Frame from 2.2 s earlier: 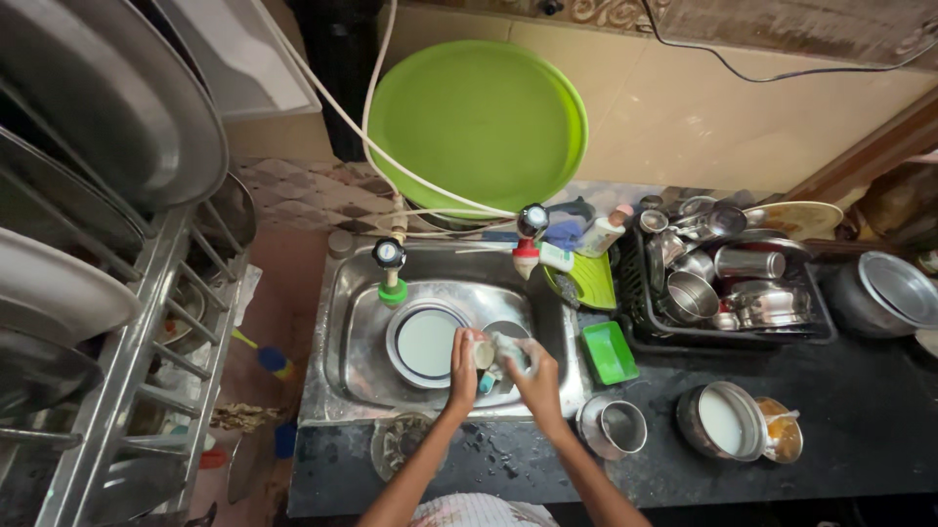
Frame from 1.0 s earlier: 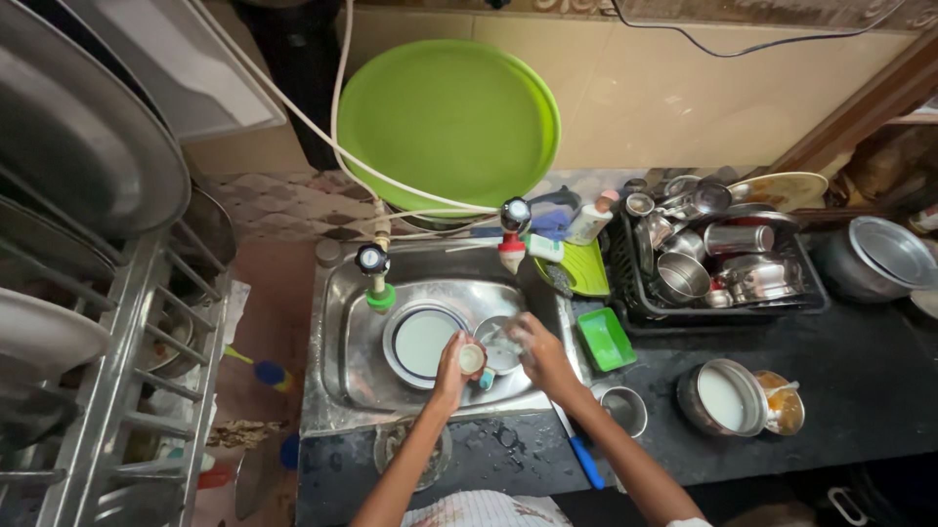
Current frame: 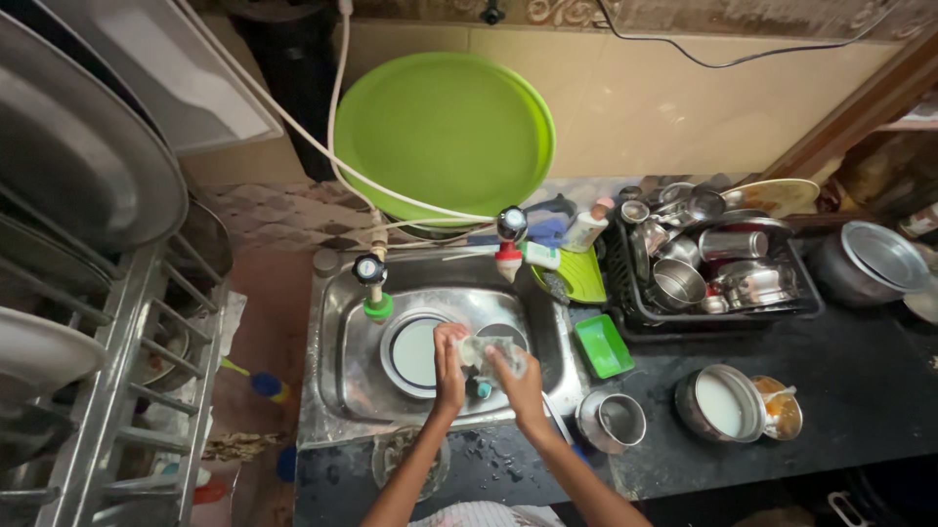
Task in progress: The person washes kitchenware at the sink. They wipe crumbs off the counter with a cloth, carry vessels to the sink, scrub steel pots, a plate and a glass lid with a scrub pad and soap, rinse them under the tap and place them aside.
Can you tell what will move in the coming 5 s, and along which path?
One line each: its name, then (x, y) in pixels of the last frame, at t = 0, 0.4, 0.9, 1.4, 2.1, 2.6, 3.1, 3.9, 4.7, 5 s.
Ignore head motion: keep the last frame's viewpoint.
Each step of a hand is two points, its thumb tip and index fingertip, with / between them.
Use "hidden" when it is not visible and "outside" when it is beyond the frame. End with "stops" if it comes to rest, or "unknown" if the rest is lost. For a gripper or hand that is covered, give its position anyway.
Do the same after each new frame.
small cream plastic part: (469, 351) (478, 350) (483, 341) hidden hidden hidden (523, 345) (424, 464) stops
soapy scrub pad: (504, 353) (489, 361) (498, 351) (500, 343) (509, 346) (525, 342) (536, 355) (549, 394) (588, 365) (620, 336)
left hand: (454, 338)/(463, 340) (464, 327)/(472, 328) (476, 322)/(481, 325) (491, 348)/(500, 336) (500, 350)/(509, 347) (492, 348)/(505, 345) (507, 359)/(509, 354) (427, 473)/(423, 445) (426, 460)/(420, 434) (423, 477)/(425, 442)
right hand: (490, 355)/(488, 352) (499, 372)/(476, 352) (506, 354)/(496, 326) (503, 339)/(507, 322) (504, 339)/(500, 330) (518, 333)/(508, 327) (533, 329)/(528, 320) (526, 386)/(536, 380) (586, 357)/(598, 346) (599, 333)/(607, 331)

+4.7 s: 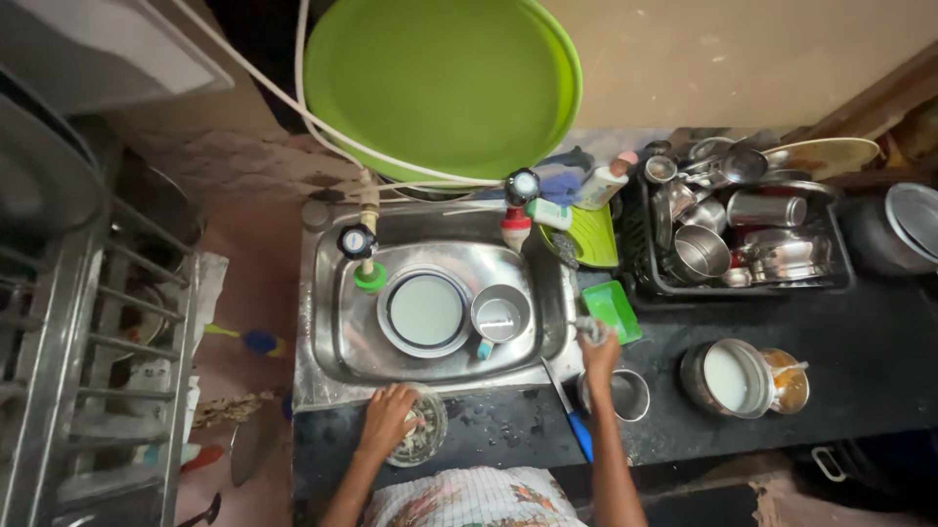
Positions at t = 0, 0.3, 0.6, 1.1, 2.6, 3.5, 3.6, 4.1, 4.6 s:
small cream plastic part: (412, 420) (413, 422) (418, 416) (375, 308) (391, 289) (376, 309) (373, 305) (379, 297) (381, 301)
soapy scrub pad: (592, 331) (629, 303) (603, 310) stops
left hand: (422, 422)/(416, 397) (418, 437)/(422, 403) (419, 425)/(417, 393) (396, 311)/(373, 298) (379, 260)/(408, 267) (372, 276)/(387, 280) (372, 271)/(388, 276) (364, 258)/(396, 273) (356, 240)/(387, 246)
right hand: (592, 325)/(606, 314) (609, 302)/(617, 300) (474, 283)/(479, 266) (352, 247)/(342, 214) (367, 250)/(381, 220) (361, 266)/(356, 268) (358, 264)/(354, 265) (377, 294)/(374, 283) (367, 268)/(377, 262)

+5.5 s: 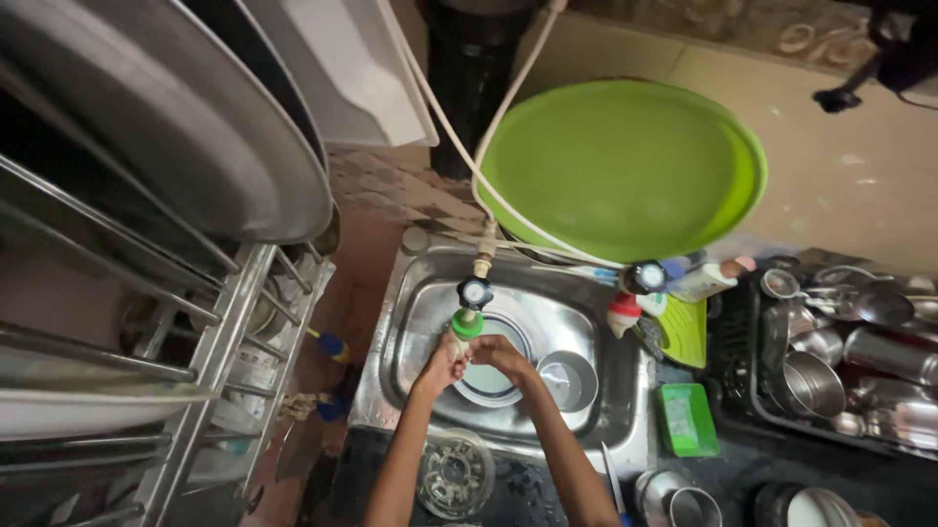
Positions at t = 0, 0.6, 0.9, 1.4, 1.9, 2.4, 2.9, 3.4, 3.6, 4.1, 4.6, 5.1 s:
small cream plastic part: (457, 348) (467, 349) (463, 347) (469, 345) (477, 347) (466, 355) (494, 342) (484, 343) (480, 343) (470, 343) (471, 350) (490, 352)
left hand: (466, 321)/(477, 338) (452, 318)/(477, 346) (456, 319)/(472, 341) (458, 326)/(465, 338) (456, 325)/(470, 329) (454, 322)/(465, 322) (499, 300)/(503, 312) (458, 291)/(483, 290) (459, 300)/(481, 298) (459, 312)/(476, 311) (456, 309)/(473, 310) (478, 319)/(490, 322)
right hand: (466, 344)/(459, 342) (472, 342)/(464, 342) (470, 338)/(464, 340) (475, 338)/(462, 331) (468, 355)/(468, 342) (470, 359)/(464, 344) (474, 337)/(466, 331) (456, 327)/(471, 322) (463, 338)/(466, 318) (469, 355)/(468, 335) (470, 357)/(470, 340) (478, 340)/(472, 333)

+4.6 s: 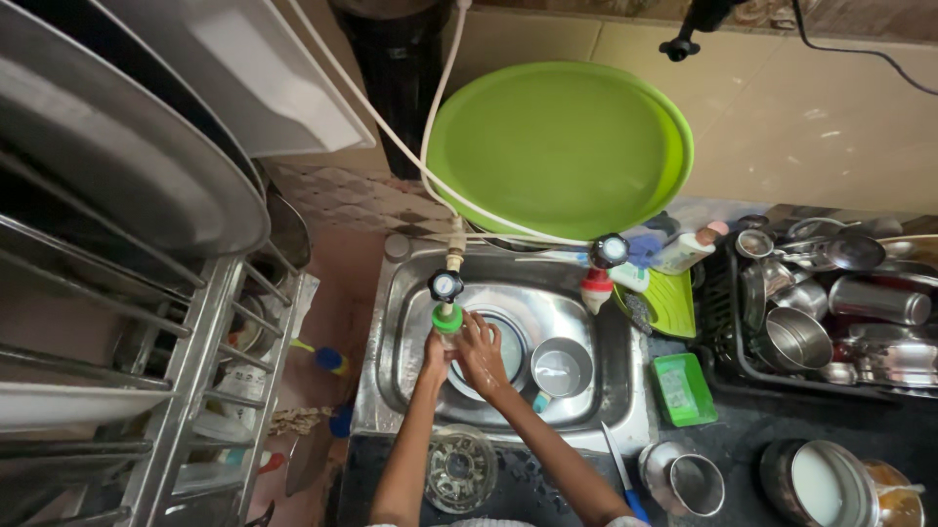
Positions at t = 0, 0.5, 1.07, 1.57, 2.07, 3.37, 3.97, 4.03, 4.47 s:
small cream plastic part: (450, 346) (469, 345) (470, 351) (559, 355) (887, 317) (834, 315) stops
clear round ribbed lid: (459, 470) (459, 470) (459, 470) (462, 444) (489, 326) (463, 345) (441, 372) (451, 372) (491, 330)
left hand: (439, 309)/(457, 307) (461, 315)/(474, 316) (456, 428)/(445, 412) (447, 425)/(437, 414) (472, 306)/(471, 308) (444, 328)/(455, 328) (409, 358)/(424, 356) (417, 356)/(433, 354) (473, 314)/(478, 306)
right hand: (458, 353)/(455, 337) (464, 336)/(459, 329) (476, 349)/(474, 340) (534, 385)/(555, 354) (837, 320)/(882, 311) (601, 340)/(591, 337) (478, 358)/(469, 349) (485, 357)/(476, 348) (520, 355)/(515, 345)

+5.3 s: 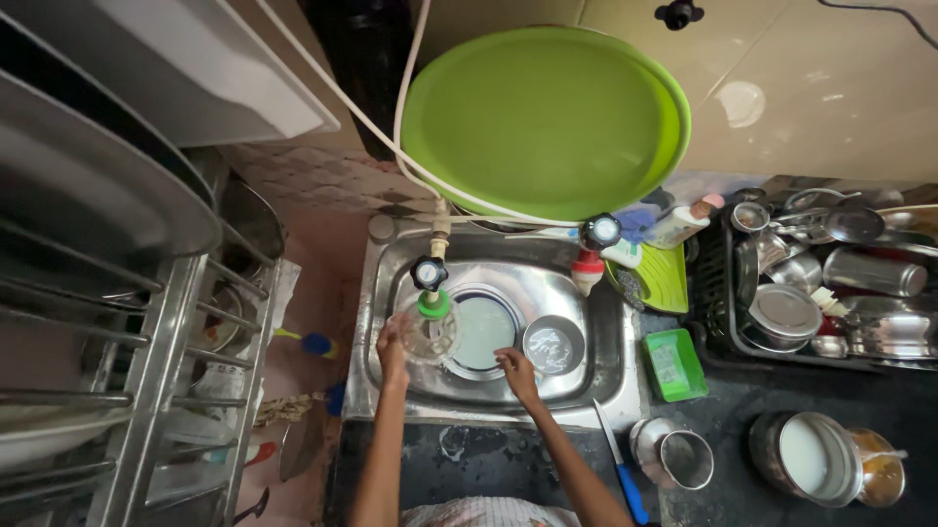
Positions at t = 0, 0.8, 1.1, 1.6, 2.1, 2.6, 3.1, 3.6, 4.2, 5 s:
clear round ribbed lid: (428, 331) (452, 338) (452, 338) (431, 345) (461, 323) (455, 320) (459, 334) (467, 330) (456, 349) (438, 357)
left hand: (395, 319)/(403, 307) (420, 317)/(427, 310) (418, 315)/(430, 314) (403, 325)/(416, 316) (439, 304)/(453, 301) (416, 311)/(437, 308) (434, 307)/(452, 305) (429, 305)/(458, 303) (431, 314)/(448, 313) (414, 327)/(433, 322)
right hand: (486, 345)/(480, 340) (473, 324)/(473, 317) (462, 328)/(476, 304) (445, 324)/(451, 309) (446, 344)/(446, 321) (440, 359)/(437, 329) (491, 319)/(491, 311) (502, 313)/(483, 310) (483, 331)/(468, 327) (470, 343)/(457, 334)

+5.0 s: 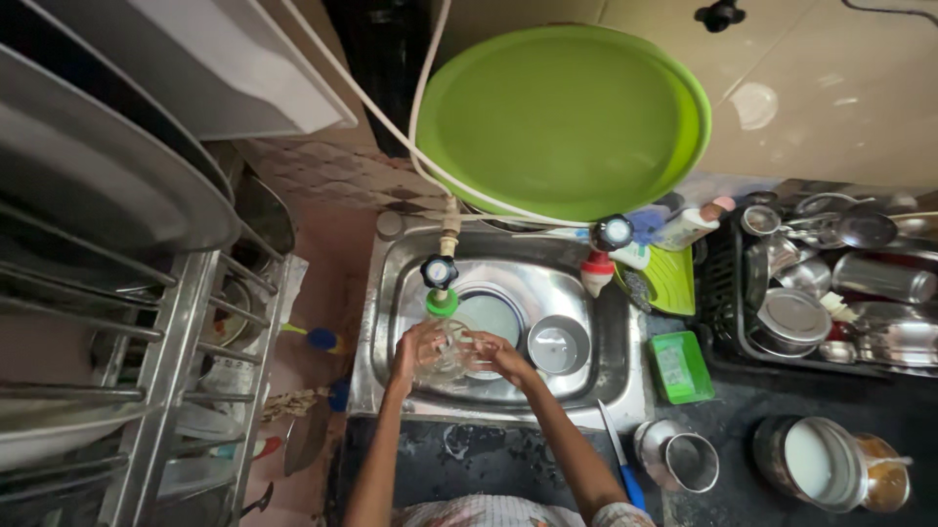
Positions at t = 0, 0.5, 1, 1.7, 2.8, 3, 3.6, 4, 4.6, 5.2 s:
clear round ribbed lid: (441, 351) (456, 314) (441, 297) (451, 331) (446, 335) (451, 333) (441, 301) (510, 319) (869, 288) (840, 290)
left hand: (417, 320)/(436, 316) (436, 281)/(444, 279) (415, 265)/(426, 262) (423, 313)/(426, 308) (417, 318)/(415, 306) (433, 288)/(450, 293) (420, 271)/(434, 259) (478, 275)/(490, 289) (641, 399)/(626, 376) (608, 390)/(606, 392)
right hand: (473, 337)/(460, 328) (485, 309)/(477, 298) (468, 310)/(459, 307) (482, 327)/(482, 319) (472, 339)/(472, 324) (467, 347)/(461, 324) (461, 331)/(440, 309) (520, 335)/(529, 309) (865, 320)/(895, 284) (673, 407)/(672, 399)

